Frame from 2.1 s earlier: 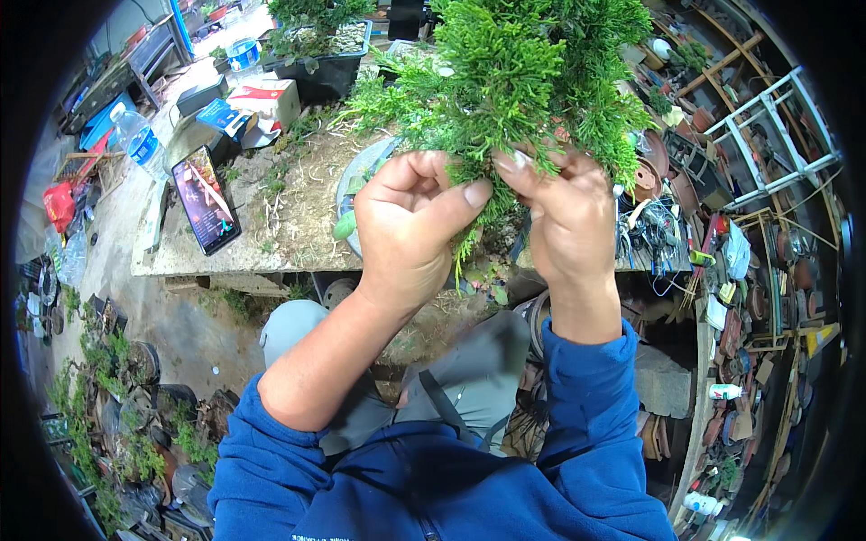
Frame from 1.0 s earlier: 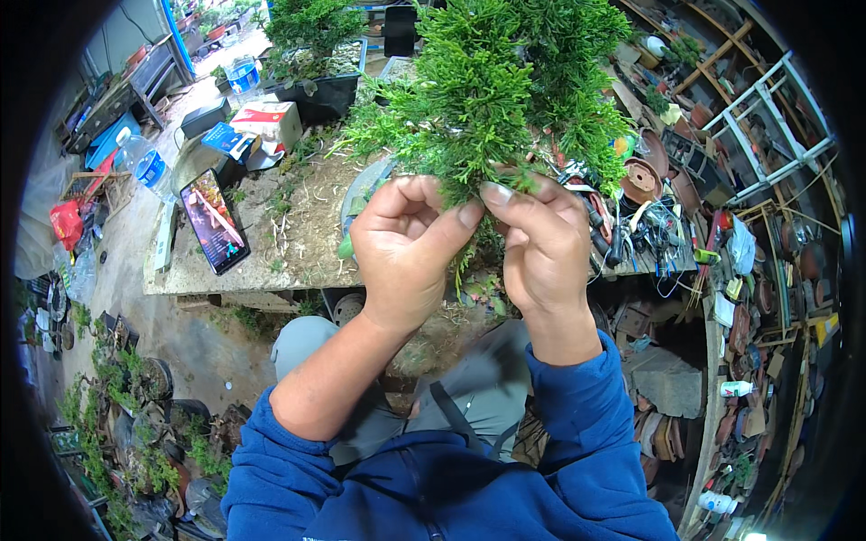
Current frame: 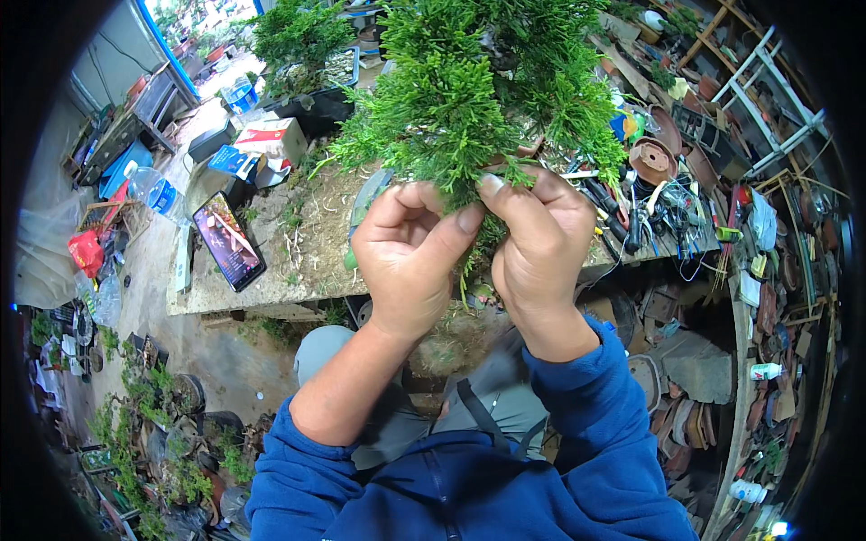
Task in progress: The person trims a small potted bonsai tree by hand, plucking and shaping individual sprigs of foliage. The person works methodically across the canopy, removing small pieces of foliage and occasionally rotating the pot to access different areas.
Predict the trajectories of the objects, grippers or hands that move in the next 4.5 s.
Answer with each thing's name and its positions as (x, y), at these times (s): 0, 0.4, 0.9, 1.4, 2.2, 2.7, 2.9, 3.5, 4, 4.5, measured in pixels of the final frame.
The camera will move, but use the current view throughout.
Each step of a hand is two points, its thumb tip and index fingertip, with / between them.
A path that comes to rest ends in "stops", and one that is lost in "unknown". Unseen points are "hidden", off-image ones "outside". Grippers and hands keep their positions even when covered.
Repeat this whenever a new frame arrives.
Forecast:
potted juniper bonsai tree: (480, 128) (482, 133) (476, 132) (483, 136) (489, 143) (485, 150) (489, 167) (491, 144) (483, 137) (481, 135)
left hand: (472, 216)/(441, 197) (474, 217)/(443, 198) (477, 221)/(446, 200) (478, 226)/(449, 203) (484, 225)/(454, 207) (515, 231)/(461, 179) (472, 220)/(470, 195) (464, 148)/(480, 149) (468, 164)/(474, 163) (448, 152)/(459, 159)
right hand: (491, 182)/(482, 171) (520, 170)/(515, 161) (492, 191)/(482, 159) (520, 191)/(526, 172) (519, 177)/(508, 157) (503, 185)/(493, 158) (508, 177)/(503, 169) (504, 173)/(512, 168) (491, 183)/(503, 180) (513, 190)/(514, 162)

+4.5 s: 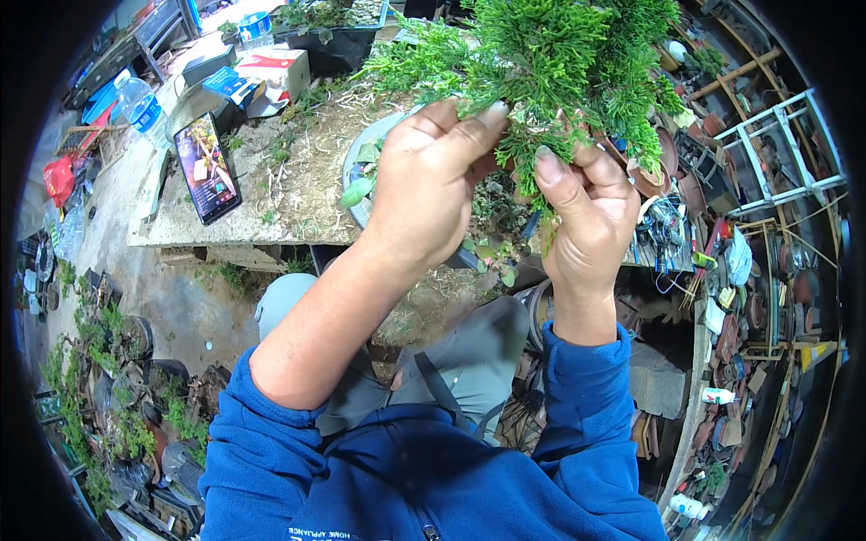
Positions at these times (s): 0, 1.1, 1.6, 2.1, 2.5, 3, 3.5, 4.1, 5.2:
potted juniper bonsai tree: (528, 97) (531, 94) (533, 95) (526, 95) (530, 90) (527, 87) (526, 80) (534, 89) (535, 57)
left hand: (491, 104)/(499, 114) (513, 127)/(511, 125) (469, 125)/(483, 130) (479, 148)/(472, 134) (492, 141)/(503, 144) (471, 140)/(478, 146) (501, 138)/(499, 155) (488, 177)/(481, 175) (479, 50)/outside
right hand: (547, 159)/(551, 133) (518, 187)/(533, 146) (503, 192)/(522, 152) (494, 199)/(523, 170) (498, 198)/(520, 168) (504, 204)/(528, 172) (515, 204)/(532, 173) (523, 209)/(536, 173) (455, 217)/(515, 126)

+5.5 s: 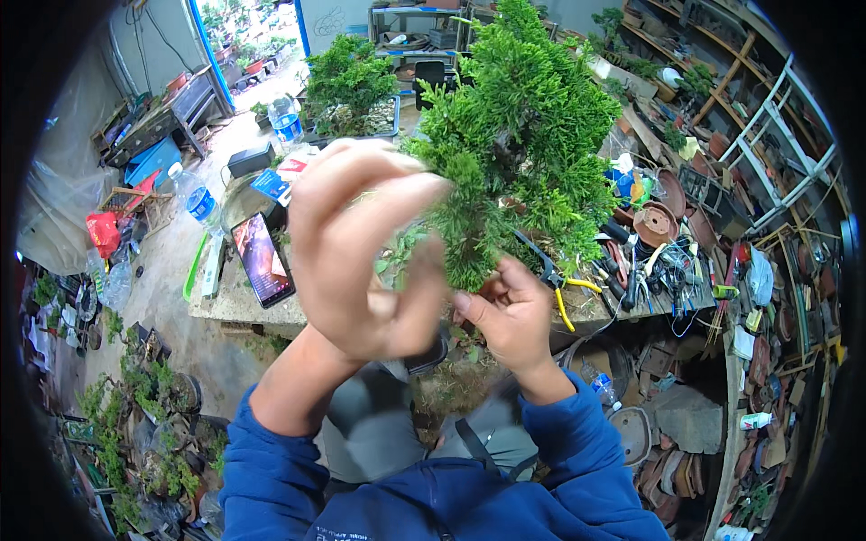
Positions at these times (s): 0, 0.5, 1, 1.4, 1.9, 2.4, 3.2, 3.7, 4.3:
left hand: (433, 221)/(435, 167) (445, 213)/(460, 206) (443, 214)/(455, 198) (451, 167)/(435, 150) (463, 181)/(411, 100) (424, 239)/(432, 201) (407, 233)/(433, 202) stops
right hand: (454, 300)/(471, 238) (457, 295)/(474, 277) (458, 300)/(466, 295) (459, 304)/(464, 279) (479, 296)/(476, 270) (500, 240)/(505, 211) (496, 232)/(502, 213) (479, 234)/(485, 201) (488, 222)/(484, 213)

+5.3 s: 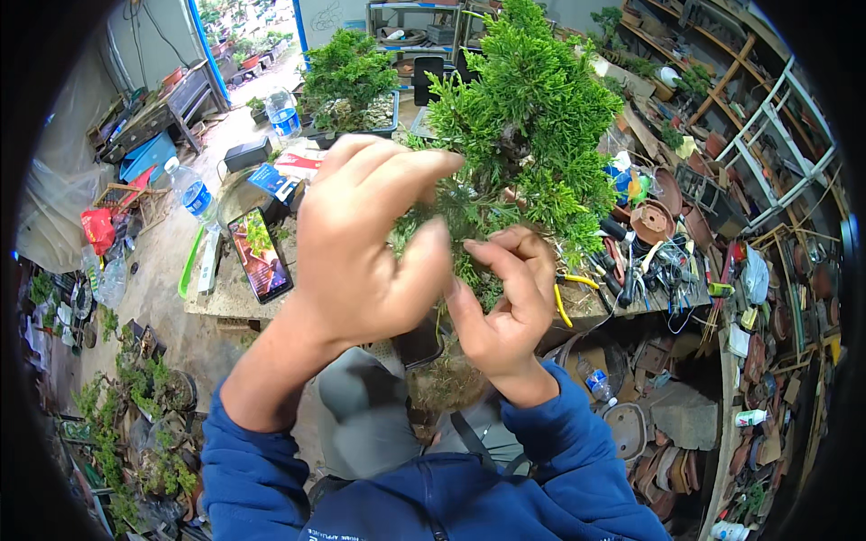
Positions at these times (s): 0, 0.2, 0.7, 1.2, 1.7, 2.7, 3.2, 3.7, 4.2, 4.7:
potted juniper bonsai tree: (507, 162) (523, 157) (520, 164) (507, 167) (492, 160) (498, 158) (505, 164) (520, 161) (529, 160) (544, 159)
left hand: (425, 229)/(448, 168) (483, 220)/(468, 195) (480, 193)/(469, 183) (440, 180)/(438, 134) (422, 232)/(404, 219) (431, 275)/(433, 269) (418, 214)/(420, 188) (454, 208)/(464, 192) (470, 205)/(457, 203) (477, 204)/(495, 207)
right hand: (450, 278)/(476, 240) (448, 282)/(472, 249) (444, 283)/(462, 255) (450, 282)/(479, 251) (493, 218)/(507, 153) (469, 308)/(445, 242) (476, 290)/(468, 270) (472, 291)/(470, 275) (472, 293)/(468, 276) (468, 300)/(461, 278)

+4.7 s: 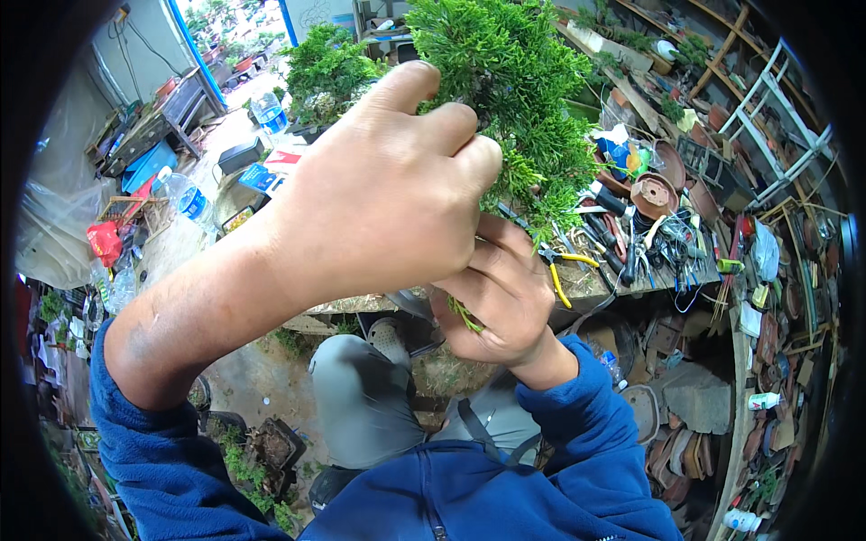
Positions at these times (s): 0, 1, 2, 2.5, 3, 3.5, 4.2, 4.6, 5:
potted juniper bonsai tree: (507, 128) (460, 160) (473, 179) (464, 181) (457, 180) (465, 165) stops
left hand: (438, 183)/(453, 184) (311, 151)/(319, 136) (437, 210)/(434, 208) (402, 201)/(378, 214) (408, 205)/(413, 181) (424, 179)/(423, 164) (379, 185)/(365, 177) (381, 208)/(395, 158) (409, 200)/(379, 216)
right hand: (444, 284)/(430, 261) (439, 272)/(431, 256) (435, 294)/(429, 286) (440, 273)/(439, 264) (448, 261)/(449, 254) (445, 266)/(443, 258) (440, 266)/(440, 258) stops

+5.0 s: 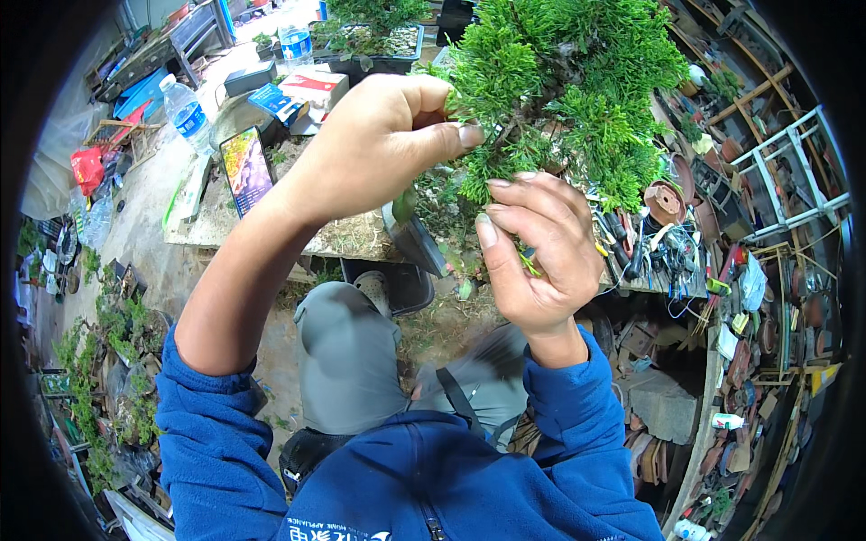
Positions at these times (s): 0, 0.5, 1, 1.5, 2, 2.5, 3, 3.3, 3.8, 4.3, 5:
potted juniper bonsai tree: (541, 122) (543, 124) (544, 116) (544, 114) (543, 104) (544, 101) (545, 102) (552, 102) (544, 103) (548, 103) (552, 102)
left hand: (473, 139)/(431, 149) (485, 130)/(467, 101) (469, 133)/(452, 129) (428, 120)/(423, 96) (470, 124)/(482, 122) (467, 109)/(464, 124) (521, 91)/(477, 11) (450, 61)/(441, 39) (415, 112)/(416, 71) (416, 130)/(430, 96) (425, 145)/(439, 128)
right hand: (488, 219)/(495, 208) (489, 220)/(500, 209) (478, 231)/(486, 221) (490, 225)/(504, 212) (522, 145)/(536, 110) (509, 147)/(524, 116) (516, 127)/(546, 70) (509, 113)/(542, 61) (522, 120)/(601, 75) (500, 116)/(600, 55) (521, 131)/(580, 28)

